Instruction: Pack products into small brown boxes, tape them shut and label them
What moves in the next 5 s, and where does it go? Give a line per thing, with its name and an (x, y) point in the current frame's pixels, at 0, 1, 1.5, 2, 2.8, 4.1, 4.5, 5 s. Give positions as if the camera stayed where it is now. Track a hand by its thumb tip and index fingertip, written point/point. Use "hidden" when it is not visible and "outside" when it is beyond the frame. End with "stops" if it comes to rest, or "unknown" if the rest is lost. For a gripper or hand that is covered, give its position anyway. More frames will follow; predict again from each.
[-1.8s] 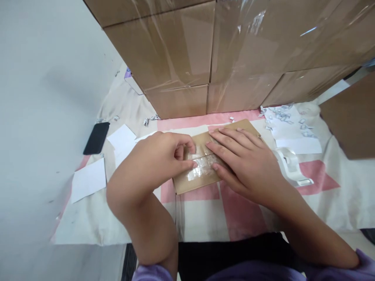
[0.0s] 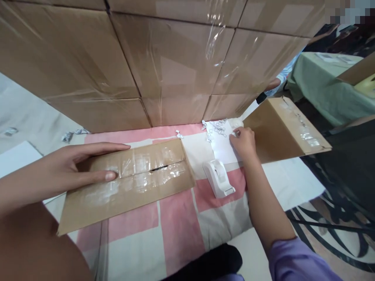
taped small brown box: (129, 183) (132, 183) (130, 183) (127, 185) (122, 188) (118, 188) (119, 184) (122, 178)
small white paper label: hidden (214, 141) (197, 172) (190, 173) hidden (181, 181) (180, 180) hidden
left hand: (123, 170)/(127, 152) (132, 157)/(130, 153) (123, 148)/(118, 152) (118, 149)/(116, 152) (116, 147)/(116, 149) (110, 139)/(115, 140) (108, 138)/(114, 139) (110, 140)/(119, 139)
right hand: (232, 137)/(232, 134) (213, 139)/(213, 139) (200, 167)/(192, 150) (191, 175)/(184, 155) (189, 188)/(182, 186) (180, 185)/(183, 186) (179, 186)/(184, 184) (192, 182)/(191, 182)

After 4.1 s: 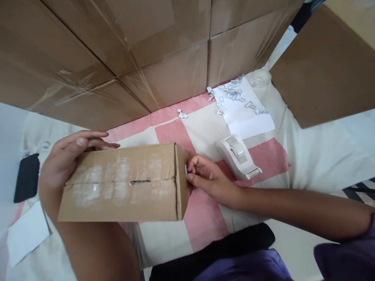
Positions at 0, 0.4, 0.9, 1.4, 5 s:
taped small brown box: (124, 183) (125, 179) (127, 173) (134, 171) (131, 170)
left hand: (96, 136)/(106, 135) (93, 135)/(106, 135) (92, 138)/(112, 134) (88, 140)/(112, 132) (91, 137)/(111, 131)
right hand: (185, 175)/(192, 173) (184, 176)/(192, 172) (196, 172)/(198, 169) outside unknown

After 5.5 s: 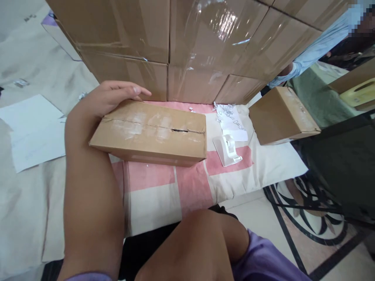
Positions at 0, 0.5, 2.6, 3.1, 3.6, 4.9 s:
taped small brown box: (151, 133) (155, 133) (327, 196) (315, 179) (304, 156) (290, 128)
left hand: (146, 93)/(149, 96) (145, 92)/(149, 97) (141, 101)/(143, 108) (147, 104)/(147, 111) (149, 107)/(150, 113) (150, 111)/(150, 116)

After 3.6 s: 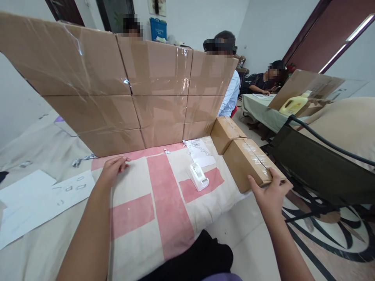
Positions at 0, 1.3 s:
taped small brown box: (249, 164) (236, 146)
right hand: (248, 177)/(271, 168) (237, 159)/(254, 147)

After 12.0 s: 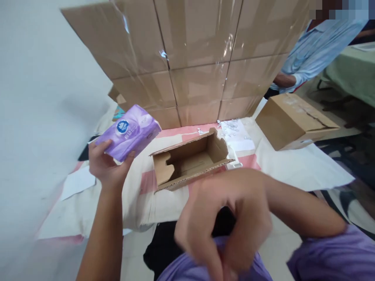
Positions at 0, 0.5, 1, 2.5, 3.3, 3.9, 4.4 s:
open small brown box: (190, 160) (190, 160) (182, 175) (176, 160) (184, 160) (184, 161) (189, 161)
purple tissue pack: (128, 134) (172, 174) (198, 157) (168, 161) (180, 162) (183, 160) (181, 157)
left hand: (136, 153)/(111, 142) (160, 191)/(150, 209) (169, 186)/(180, 166) (140, 171)/(136, 171) (164, 179)/(142, 166) (162, 177)/(136, 168) unknown

